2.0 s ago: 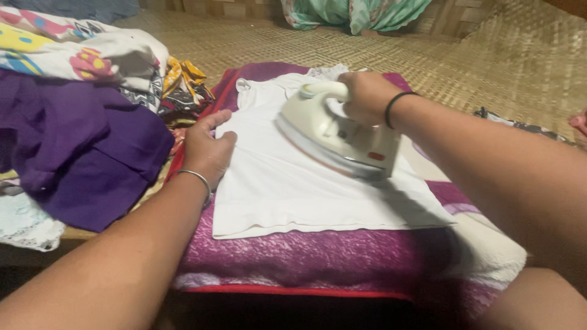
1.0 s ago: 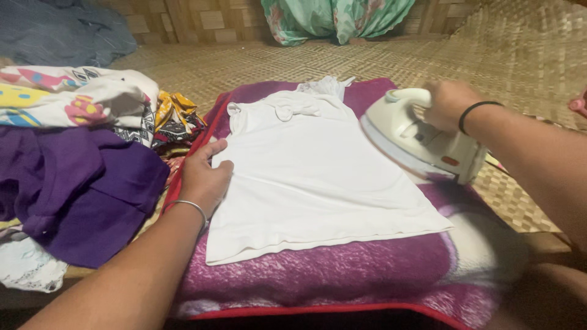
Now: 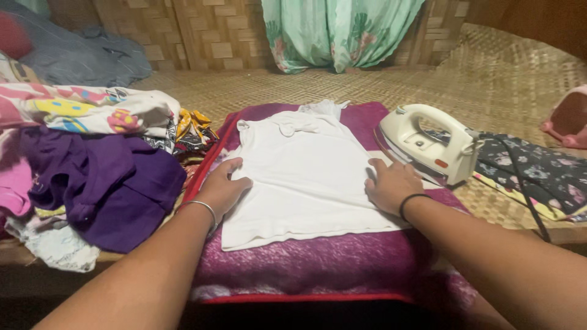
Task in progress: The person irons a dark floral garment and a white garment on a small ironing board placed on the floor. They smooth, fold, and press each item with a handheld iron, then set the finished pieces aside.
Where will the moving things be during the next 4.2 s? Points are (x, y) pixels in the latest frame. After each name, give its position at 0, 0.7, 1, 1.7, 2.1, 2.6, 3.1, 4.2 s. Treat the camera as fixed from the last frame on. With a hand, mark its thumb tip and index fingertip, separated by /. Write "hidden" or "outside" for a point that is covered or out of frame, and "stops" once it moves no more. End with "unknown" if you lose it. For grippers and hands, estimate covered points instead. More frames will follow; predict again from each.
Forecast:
cream electric iron: (427, 147) (427, 147) (427, 147) (427, 147) (427, 147) (427, 147) (413, 117) (377, 157)
white garment: (305, 183) (317, 184) (333, 230) (331, 218) (335, 209) stops
left hand: (252, 183)/(243, 161) (238, 193)/(234, 198) (237, 205)/(230, 208) (306, 178)/(301, 161) (322, 159)/(304, 146) (303, 165)/(300, 157) (303, 174)/(302, 166) (304, 139)/(299, 129)
right hand: (371, 185)/(374, 161) (423, 157)/(419, 161) (427, 204)/(426, 205) (352, 174)/(343, 165) (346, 154)/(345, 140) (400, 109)/(401, 96) (412, 99)/(409, 72) (375, 143)/(360, 117)

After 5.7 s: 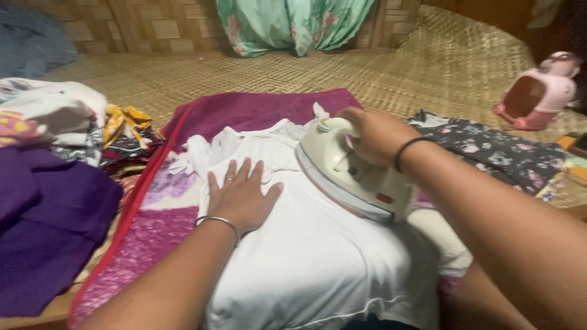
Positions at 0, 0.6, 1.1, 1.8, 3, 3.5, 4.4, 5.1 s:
cream electric iron: (354, 171) (347, 171) (359, 182) (360, 178) (272, 188) (394, 151) (432, 167) (432, 167)
white garment: (307, 234) (307, 234) (307, 234) (307, 234) (307, 234) (307, 234) (282, 217) (347, 232)
left hand: (278, 187)/(257, 161) (269, 194)/(248, 167) (252, 211)/(229, 184) (203, 195)/(173, 178) (192, 194)/(193, 174) (194, 199)/(191, 179) (239, 198)/(244, 198) (280, 172)/(267, 175)
right hand: (349, 140)/(341, 118) (344, 148)/(336, 112) (357, 154)/(343, 115) (353, 152)/(365, 165) (268, 161)/(270, 135) (389, 129)/(399, 121) (286, 223)/(295, 198) (301, 150)/(294, 154)

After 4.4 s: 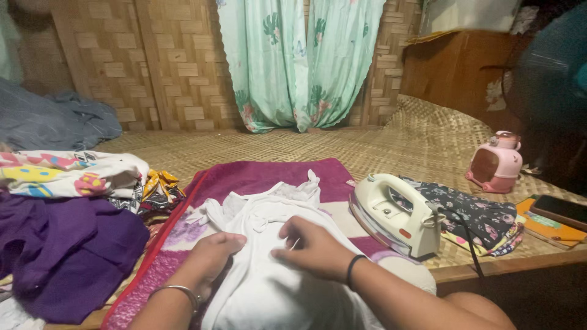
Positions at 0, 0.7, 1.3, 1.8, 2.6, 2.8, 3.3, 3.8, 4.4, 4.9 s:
white garment: (275, 257) (323, 269) (283, 220) (276, 220) (270, 134) (266, 129) (264, 231) (262, 225) (255, 228) (255, 226)
left hand: (243, 242)/(246, 242) (273, 219)/(264, 222) (260, 187)/(247, 178) (198, 172)/(201, 168) (189, 107)/(198, 101) (184, 115)/(185, 112) (166, 269)/(166, 262) (170, 223)/(174, 224) (169, 232)/(174, 238) (194, 231)/(197, 220)
right hand: (275, 256)/(284, 240) (288, 203)/(283, 206) (365, 164)/(364, 158) (372, 163)/(368, 158) (362, 97)/(354, 94) (357, 126)/(357, 111) (389, 249)/(375, 241) (371, 214)/(367, 210) (359, 210)/(359, 210) (361, 181)/(361, 174)

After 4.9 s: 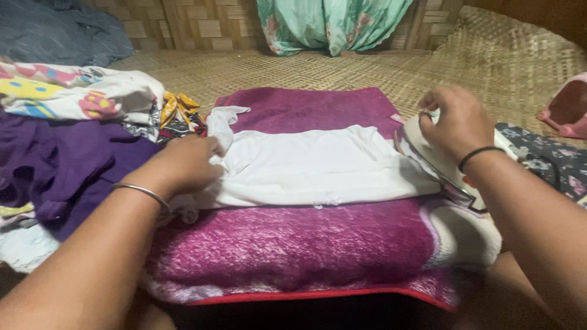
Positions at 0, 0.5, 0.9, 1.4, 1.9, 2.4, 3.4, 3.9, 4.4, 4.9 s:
cream electric iron: (442, 160) (449, 156) (464, 147) (390, 175) (366, 172) (383, 166) (371, 159) (461, 164) (472, 159) (472, 159)
left hand: (215, 170)/(218, 157) (291, 177)/(283, 175) (288, 177)/(279, 177) (280, 174)/(276, 176) (273, 173)/(274, 157) (266, 169)/(271, 162) (267, 167)/(273, 158) (272, 168)/(278, 168) (311, 209)/(305, 180) (265, 200)/(267, 191)
right hand: (425, 117)/(426, 108) (440, 125)/(449, 135) (457, 114)/(478, 120) (399, 152)/(399, 138) (370, 149)/(372, 131) (385, 142)/(383, 129) (367, 132)/(372, 122) (471, 140)/(477, 130) (419, 149)/(425, 115) (351, 212)/(340, 176)

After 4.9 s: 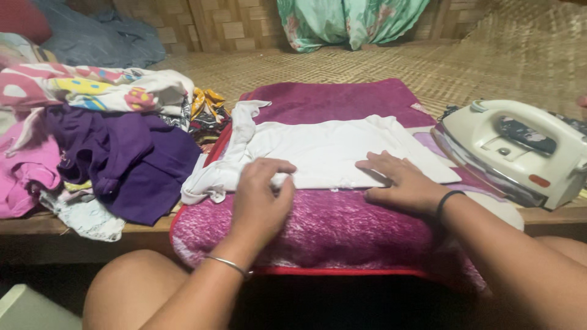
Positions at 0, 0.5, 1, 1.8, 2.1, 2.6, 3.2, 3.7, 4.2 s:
white garment: (312, 154) (312, 154) (303, 156) (288, 159) (298, 158) (311, 158) stops
left hand: (288, 182)/(290, 174) (236, 150)/(241, 142) (200, 149)/(205, 140) (211, 195)/(192, 177) (195, 164)/(191, 155) (199, 162)/(192, 145) (196, 125)/(211, 112) (215, 175)/(202, 182) (205, 163)/(205, 169)
right hand: (369, 197)/(358, 164) (368, 194)/(363, 169) (367, 193)/(364, 168) (295, 156)/(296, 148) (280, 168)/(278, 165) (283, 168)/(286, 163) stops

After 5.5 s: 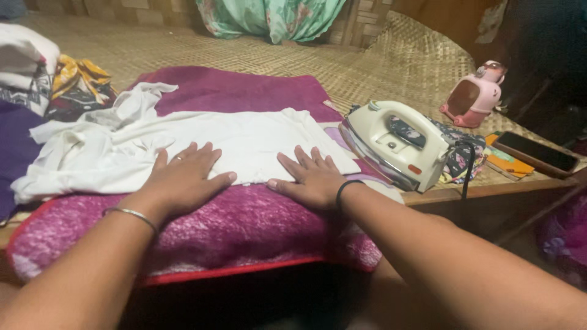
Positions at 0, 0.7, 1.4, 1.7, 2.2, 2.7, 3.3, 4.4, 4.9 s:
white garment: (193, 145) (193, 145) (193, 145) (193, 145) (229, 139) (224, 142) (232, 156) (218, 167) (218, 167)
left hand: (231, 177)/(216, 149) (234, 179)/(229, 150) (256, 151)/(240, 131) (252, 142)/(240, 124) (184, 119)/(189, 113) (180, 112)/(176, 112) (188, 121)/(183, 119) (181, 142)/(194, 138) (234, 168)/(225, 147)
right hand: (269, 186)/(280, 154) (273, 186)/(283, 154) (262, 154)/(261, 133) (270, 146)/(265, 129) (307, 118)/(307, 110) (317, 111)/(317, 106) (319, 115)/(314, 107) (367, 117)/(363, 104) (293, 136)/(297, 118)

